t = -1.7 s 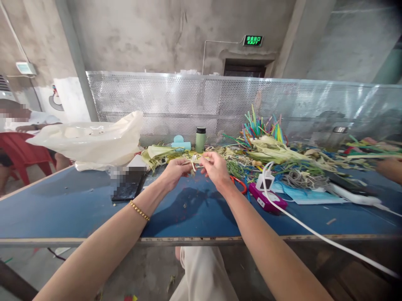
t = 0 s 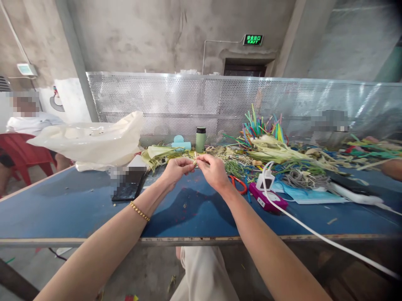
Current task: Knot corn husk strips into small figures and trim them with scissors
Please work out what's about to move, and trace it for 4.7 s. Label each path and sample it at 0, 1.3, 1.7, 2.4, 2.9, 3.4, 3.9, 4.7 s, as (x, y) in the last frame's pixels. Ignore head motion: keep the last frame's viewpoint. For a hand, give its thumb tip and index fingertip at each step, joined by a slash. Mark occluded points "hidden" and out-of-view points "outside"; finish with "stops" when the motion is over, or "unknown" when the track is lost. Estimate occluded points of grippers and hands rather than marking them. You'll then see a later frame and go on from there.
right hand: (198, 161)/(195, 161) (198, 161)/(198, 165) (197, 163)/(197, 166) (197, 166)/(199, 169) (198, 166)/(199, 169) (201, 161)/(202, 168) stops

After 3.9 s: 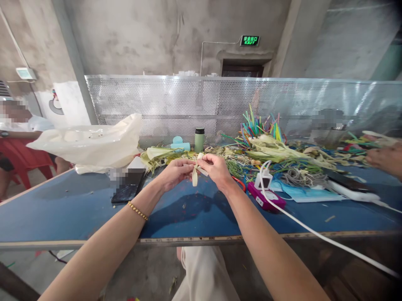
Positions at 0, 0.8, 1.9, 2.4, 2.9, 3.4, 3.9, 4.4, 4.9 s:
left hand: (198, 167)/(200, 168) (197, 165)/(194, 167) (197, 168)/(195, 169) (196, 163)/(195, 165) (199, 172)/(195, 175) (196, 165)/(197, 165) (198, 167)/(196, 169) (197, 168)/(193, 168) (201, 170)/(199, 171)
right hand: (196, 159)/(202, 166) (197, 159)/(200, 165) (196, 168)/(198, 168) (195, 161)/(200, 166) (194, 165)/(200, 170) (199, 159)/(201, 166) (202, 156)/(204, 164) (202, 156)/(202, 162) (198, 157)/(203, 165)

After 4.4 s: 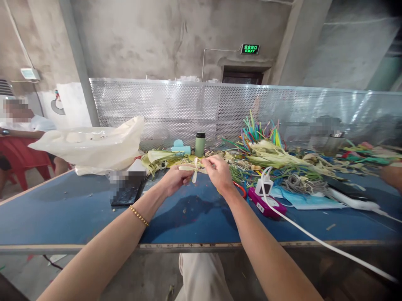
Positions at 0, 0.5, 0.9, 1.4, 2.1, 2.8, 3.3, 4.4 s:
small knotted corn husk figure: (196, 168) (198, 170) (190, 167) (195, 168) (193, 165) (191, 166) (188, 164) (192, 167)
right hand: (203, 160)/(203, 167) (199, 161)/(203, 170) (200, 163)/(199, 161) (200, 165)/(199, 169) (196, 166)/(197, 171) (196, 169)/(192, 168) (205, 157)/(203, 168) (193, 167)/(192, 169)

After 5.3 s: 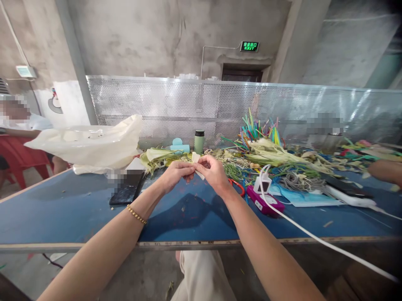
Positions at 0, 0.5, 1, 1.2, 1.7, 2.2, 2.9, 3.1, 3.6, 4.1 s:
right hand: (193, 164)/(197, 165) (196, 162)/(200, 168) (202, 158)/(205, 163) (202, 158)/(204, 163) (199, 159)/(203, 165) (197, 160)/(201, 166) (198, 161)/(201, 166) (199, 160)/(202, 166) (195, 164)/(198, 170) (195, 161)/(199, 168)

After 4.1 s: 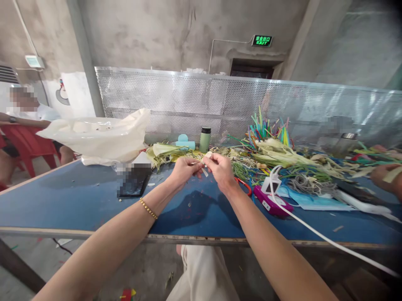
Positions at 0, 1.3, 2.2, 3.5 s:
small knotted corn husk figure: (205, 162) (195, 161) (200, 168) (197, 186)
left hand: (205, 165)/(204, 168) (198, 166)/(196, 169) (205, 173)/(203, 175) (171, 156)/(165, 142)
right hand: (203, 158)/(207, 165) (202, 158)/(203, 161) (199, 166)/(202, 172) (193, 180)/(199, 183)

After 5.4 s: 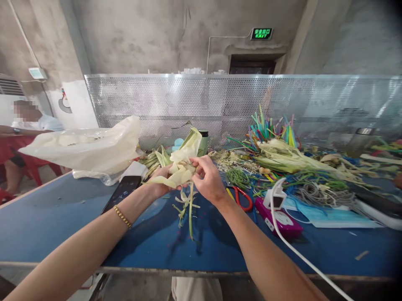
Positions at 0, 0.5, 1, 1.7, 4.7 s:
right hand: (196, 173)/(189, 161) (189, 175)/(186, 175) (202, 158)/(202, 164) (206, 157)/(203, 154) (205, 158)/(206, 162)

